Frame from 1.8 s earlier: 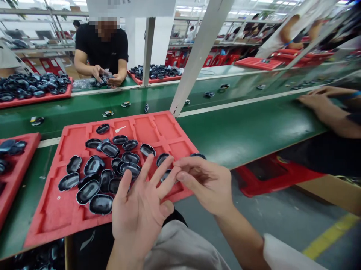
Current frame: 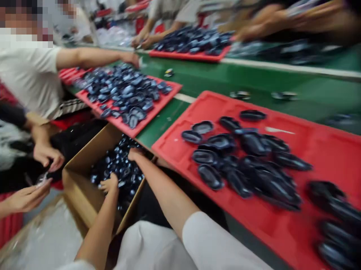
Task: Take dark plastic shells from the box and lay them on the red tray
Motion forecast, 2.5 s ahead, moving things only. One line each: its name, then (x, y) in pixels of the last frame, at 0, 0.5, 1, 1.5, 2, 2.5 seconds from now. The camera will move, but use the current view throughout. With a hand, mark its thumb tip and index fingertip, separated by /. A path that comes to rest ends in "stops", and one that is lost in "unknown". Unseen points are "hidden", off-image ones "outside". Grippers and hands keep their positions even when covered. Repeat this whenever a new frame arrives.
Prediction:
bunch of dark plastic shells: hidden hidden (113, 180) (103, 168) outside (323, 162)
left hand: (110, 175)/(109, 181) (113, 180)/(111, 186) (106, 182)/(111, 179) (99, 172)/(103, 169) (342, 113)/(348, 123) unknown
right hand: (126, 155)/(130, 152) (118, 168)/(126, 166) (108, 168)/(111, 172) (111, 157)/(105, 157) outside outside

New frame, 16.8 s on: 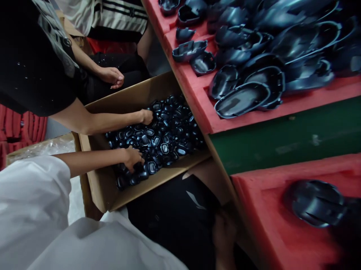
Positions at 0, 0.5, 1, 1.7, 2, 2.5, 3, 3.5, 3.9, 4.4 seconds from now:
left hand: (130, 174)/(142, 167) (137, 179)/(134, 170) (147, 175)/(153, 161) (137, 155)/(139, 155) (134, 166)/(134, 163) (147, 160)/(158, 148) (162, 171)/(165, 153) (140, 138)/(133, 130) (159, 157)/(155, 152) (130, 137)/(118, 132)

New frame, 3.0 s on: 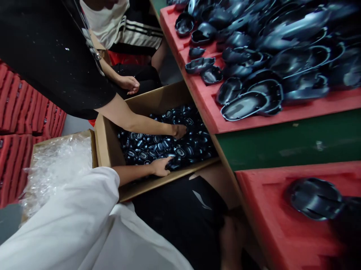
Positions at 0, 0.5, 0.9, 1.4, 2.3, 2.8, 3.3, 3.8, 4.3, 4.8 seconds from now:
left hand: (169, 173)/(172, 157) (149, 140)/(142, 132) (166, 159)/(163, 155) (139, 138)/(128, 133) (139, 150)/(135, 147) (132, 143)/(129, 144) (141, 149)/(139, 147) (139, 146)/(138, 138) (146, 139)/(147, 135) (166, 158)/(176, 160)
right hand: (222, 212)/(220, 216) (222, 213)/(218, 218) (223, 214)/(218, 219) (218, 209)/(217, 217) (220, 208)/(216, 216) (223, 212)/(217, 219) (221, 210)/(216, 216) (211, 230)/(201, 225) (218, 230)/(203, 224) (202, 179)/(194, 177)

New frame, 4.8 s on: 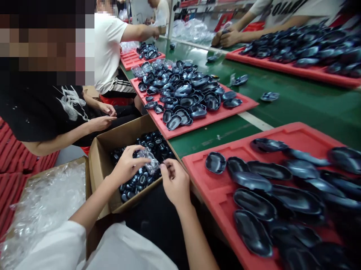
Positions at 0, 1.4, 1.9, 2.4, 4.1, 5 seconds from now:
dark shell in clear plastic wrap: (148, 160) (150, 171) (149, 174) (147, 177) hidden hidden
left hand: (143, 161)/(150, 161) (147, 171)/(143, 165) unknown
right hand: (163, 166)/(161, 168) (149, 179)/(154, 170) unknown

